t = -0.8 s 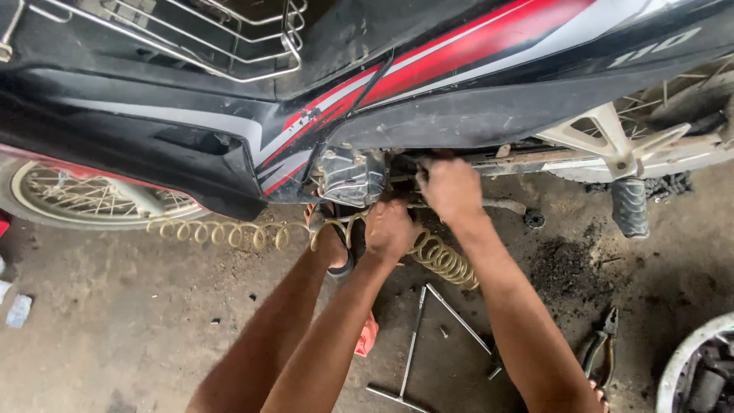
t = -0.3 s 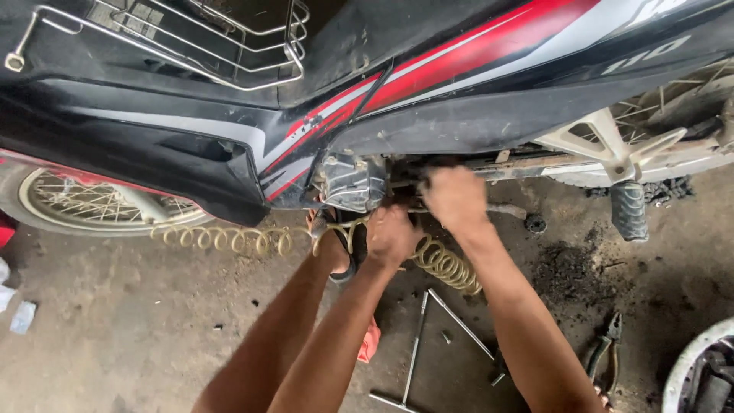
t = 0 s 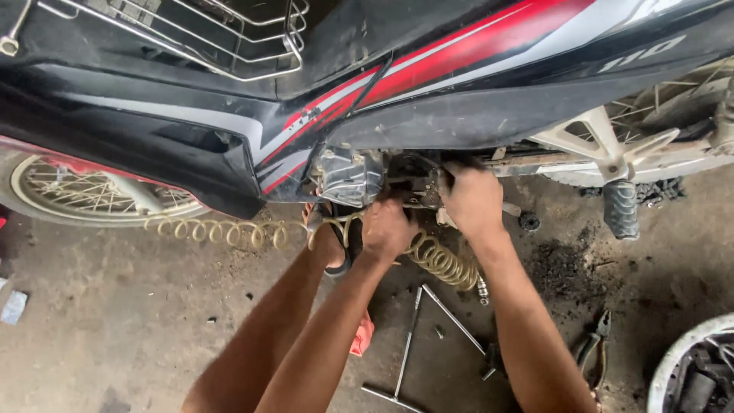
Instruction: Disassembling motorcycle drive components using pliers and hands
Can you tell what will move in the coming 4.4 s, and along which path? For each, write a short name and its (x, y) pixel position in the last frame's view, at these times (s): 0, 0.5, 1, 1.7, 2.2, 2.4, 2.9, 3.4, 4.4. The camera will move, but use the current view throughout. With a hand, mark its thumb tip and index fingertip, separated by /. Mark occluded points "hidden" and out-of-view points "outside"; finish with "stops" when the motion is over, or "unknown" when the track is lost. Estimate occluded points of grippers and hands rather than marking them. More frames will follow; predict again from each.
small metal knife-like scraper: (445, 179) (433, 181) (425, 180) (428, 173) (423, 177) (422, 175) (426, 175) (425, 181) (441, 199)
left hand: (406, 212)/(398, 212) (411, 210)/(408, 199) (412, 209)/(408, 195) (409, 210)/(406, 195) (413, 211)/(411, 195) (411, 208)/(409, 197) (414, 207)/(406, 204) (413, 210)/(408, 205) (410, 210)/(407, 195)
right hand: (440, 178)/(442, 175) (431, 209)/(429, 195) (429, 208)/(426, 195) (430, 207)/(431, 199) (432, 193)/(430, 195) (421, 188)/(421, 189) (433, 188)/(428, 188) (436, 196)/(431, 194) (430, 221)/(434, 214)

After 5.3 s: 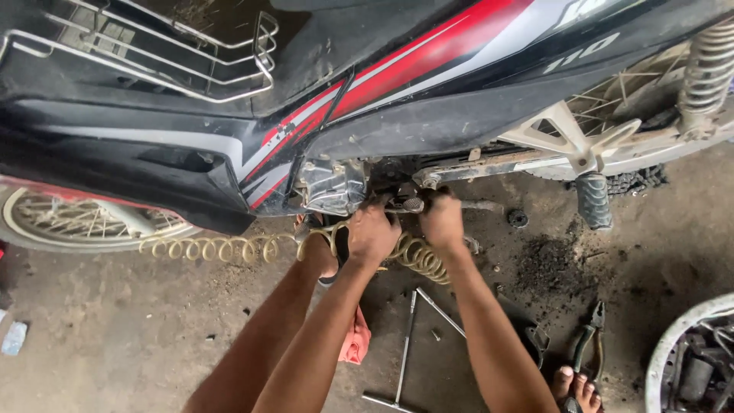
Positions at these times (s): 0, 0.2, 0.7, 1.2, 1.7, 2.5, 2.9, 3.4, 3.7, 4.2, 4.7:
small metal knife-like scraper: (423, 195) (418, 194) hidden hidden hidden hidden hidden hidden (429, 212) (440, 216) (427, 199)
left hand: (391, 211)/(387, 205) (393, 205)/(386, 204) (390, 207)/(388, 202) (390, 201)/(389, 207) (387, 208)/(389, 196) (388, 206)/(388, 197) (387, 208)/(390, 196) (387, 205)/(390, 196) (399, 187)/(388, 200) (392, 182)/(392, 190) (392, 197)/(394, 191)
right hand: (419, 219)/(418, 215) (417, 217)/(414, 210) (407, 224)/(411, 224) (406, 223)/(407, 215) (412, 223)/(414, 221) (425, 207)/(422, 203) (420, 210)/(415, 203) (421, 209)/(417, 203) (420, 212)/(419, 206) (434, 213)/(433, 215) (429, 205)/(423, 193)

